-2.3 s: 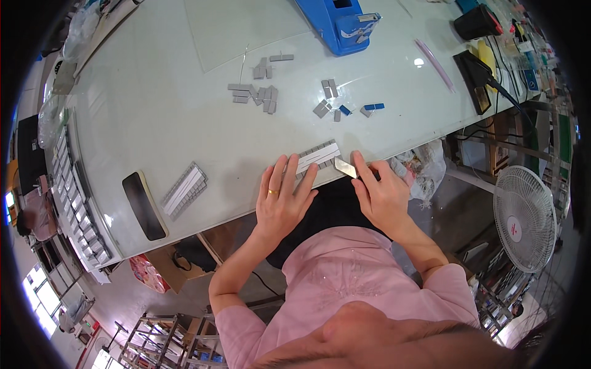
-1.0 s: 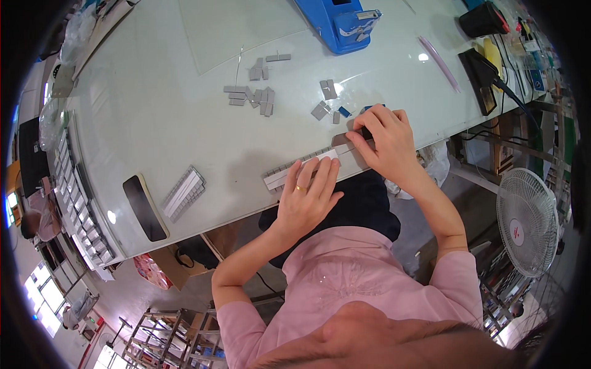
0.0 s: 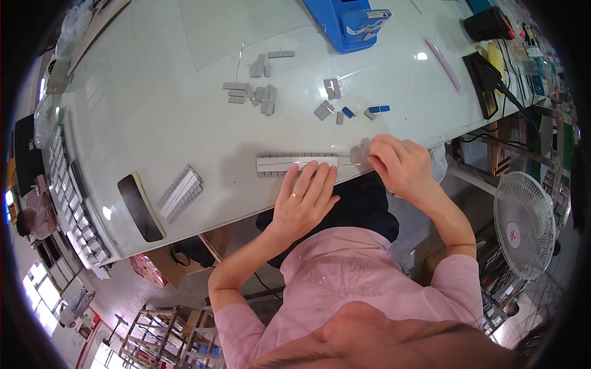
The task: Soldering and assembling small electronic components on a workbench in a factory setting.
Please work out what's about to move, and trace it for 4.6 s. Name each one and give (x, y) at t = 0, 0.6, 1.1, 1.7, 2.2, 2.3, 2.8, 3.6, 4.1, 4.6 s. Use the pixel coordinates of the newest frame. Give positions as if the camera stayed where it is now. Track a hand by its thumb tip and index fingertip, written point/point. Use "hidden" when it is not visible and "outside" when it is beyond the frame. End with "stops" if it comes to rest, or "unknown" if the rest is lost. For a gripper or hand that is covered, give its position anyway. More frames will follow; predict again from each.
blue and gray solar cell strip: (296, 164) (297, 165) (297, 166) (296, 166) (297, 164) (298, 163) (298, 163) (297, 159) (296, 156) (294, 153)
black-handled knife: (368, 163) (365, 172) (367, 175) (364, 171) (364, 166) (365, 164) (364, 159) (353, 145) (338, 146) (330, 148)
right hand: (369, 159)/(375, 150) (359, 181)/(360, 169) (359, 182)/(359, 171) (355, 179)/(357, 168) (363, 172)/(335, 158) (363, 170)/(337, 158) (362, 170)/(337, 157) (344, 162)/(337, 134) (336, 158)/(336, 148) (331, 155)/(332, 144)

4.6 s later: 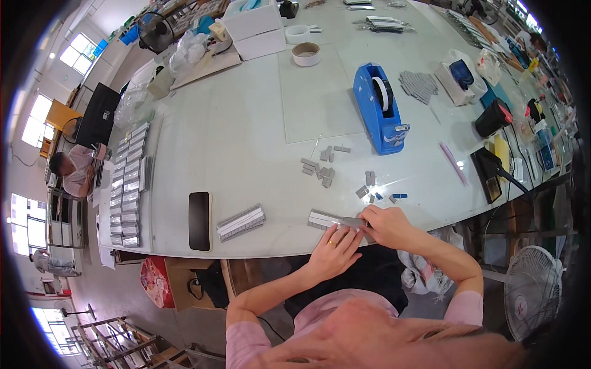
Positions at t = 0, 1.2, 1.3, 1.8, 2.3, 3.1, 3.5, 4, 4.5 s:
black-handled knife: (362, 223) (368, 212) (371, 217) (362, 217) (344, 214) (340, 198) (380, 236) (364, 245) (366, 240)
right hand: (362, 229)/(364, 220) (363, 225)/(364, 215) (367, 230)/(368, 219) (363, 224)/(364, 220) (351, 218)/(352, 215) (348, 214)/(339, 204) (379, 240)/(380, 224) (361, 250)/(362, 237) (364, 245)/(365, 232)

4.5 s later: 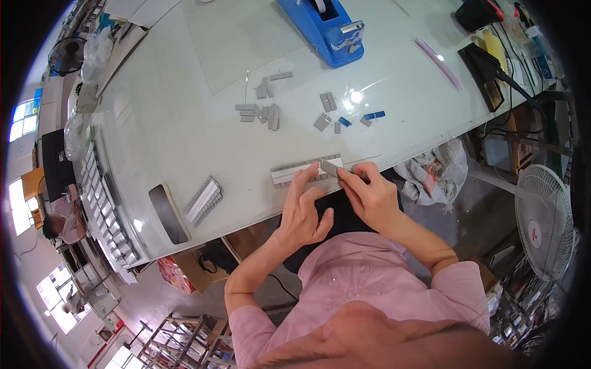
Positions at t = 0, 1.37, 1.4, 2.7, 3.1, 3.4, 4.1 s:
blue and gray solar cell strip: (307, 171) (329, 188) (329, 190) (366, 185) (372, 192) (368, 186) (344, 171)
black-handled knife: (345, 178) (458, 141) (454, 142) (410, 158) (414, 159) (413, 157) (444, 136)
white rectangular strip: (307, 171) (329, 187) (329, 188) hidden hidden hidden hidden
left hand: (330, 208)/(321, 189) (316, 193)/(317, 178) (316, 193)/(320, 180) (356, 183)/(363, 177) (363, 192)/(371, 182) (359, 188)/(365, 176) (343, 173)/(344, 163)
right hand: (345, 184)/(341, 169) (450, 137)/(453, 132) (450, 138)/(453, 131) (384, 171)/(380, 148) (385, 182)/(390, 160) (389, 175)/(395, 158) (429, 133)/(425, 128)

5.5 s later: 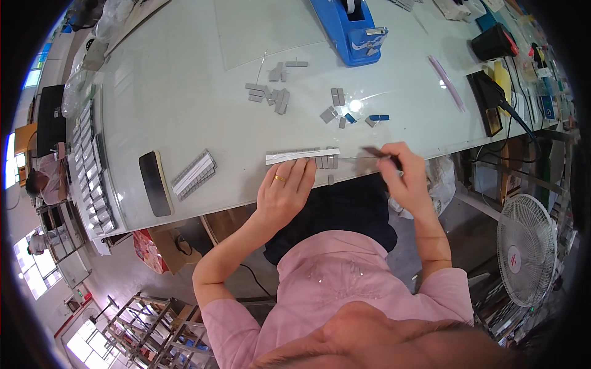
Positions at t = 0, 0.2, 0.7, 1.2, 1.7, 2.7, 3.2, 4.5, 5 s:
blue and gray solar cell strip: (303, 160) (300, 157) (299, 157) (303, 154) (295, 174) (291, 170) (291, 169) (289, 165) (293, 159)
black-handled knife: (390, 158) (356, 209) (376, 180) (370, 146) (330, 130) (315, 119) (315, 121) (327, 146) (331, 172)
white rectangular strip: (303, 155) (300, 152) (299, 152) (302, 152) (290, 175) (287, 170) (287, 169) (286, 164) (290, 158)
small gray solar cell piece: (331, 179) (331, 180) (363, 152) hidden hidden (359, 151) stops
left hand: (301, 174)/(309, 161) (297, 175)/(305, 163) (296, 175)/(305, 161) (316, 184)/(309, 156) (292, 182)/(291, 162) (283, 172)/(293, 149) (282, 173)/(294, 149) (285, 161)/(297, 138) (286, 160)/(302, 135)
right hand: (377, 166)/(378, 155) (344, 204)/(343, 192) (371, 176)/(368, 163) (368, 150)/(366, 141) (329, 134)/(333, 127) (308, 126)/(315, 115) (309, 129)/(314, 118) (316, 142)/(310, 139) (324, 160)/(316, 157)

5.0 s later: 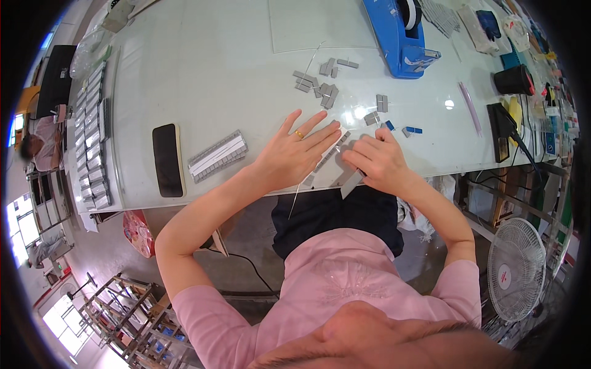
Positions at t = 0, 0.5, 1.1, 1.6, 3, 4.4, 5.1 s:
blue and gray solar cell strip: (325, 155) (323, 157) (319, 153) (329, 150) (334, 152) (342, 156) (373, 153)
black-handled knife: (361, 173) (360, 206) (443, 181) (483, 167) (380, 182) (455, 160) (467, 137)
white rectangular strip: (322, 153) (320, 154) (310, 150) (326, 149) (331, 153) (335, 152) (434, 107)
left hand: (317, 155)/(339, 133) (316, 154)/(337, 131) (301, 153)/(322, 127) (336, 190)/(336, 161) (353, 191)/(347, 159) (331, 158)/(330, 146) (411, 104)/(416, 84)
right hand: (355, 161)/(350, 156) (352, 189)/(350, 188) (452, 170)/(453, 174) (477, 159)/(486, 154) (377, 186)/(382, 179) (457, 161)/(454, 159) (491, 133)/(499, 140)

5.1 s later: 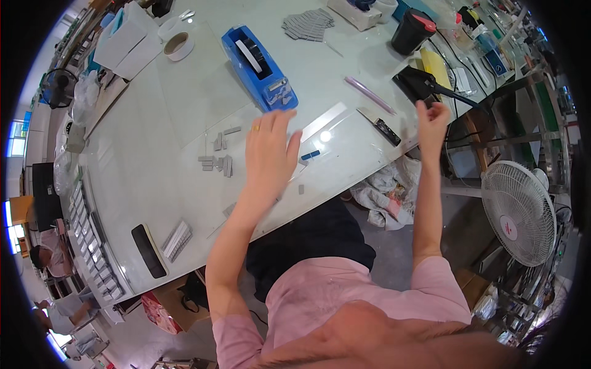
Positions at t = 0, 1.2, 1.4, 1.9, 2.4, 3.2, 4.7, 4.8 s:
blue and gray solar cell strip: (274, 196) (255, 206) (255, 207) (256, 207) (255, 209) (255, 208) hidden (267, 201)
blue-handled soldering iron: (445, 91) (331, 212) (327, 216) (316, 230) (316, 228) (316, 224) (344, 212) (343, 216)
left hand: (292, 137)/(287, 116) (293, 225)/(285, 199) (292, 225)/(285, 199) (291, 225)/(284, 199) (288, 225)/(283, 201) (287, 226)/(283, 200) (279, 208)/(277, 204) (276, 199)/(274, 195)
right hand: (416, 101)/(430, 102) (334, 216)/(338, 206) (333, 218)/(335, 210) (327, 230)/(323, 228) (326, 228)/(324, 223) (327, 226)/(326, 222) (350, 219)/(355, 208) (347, 220)/(352, 209)

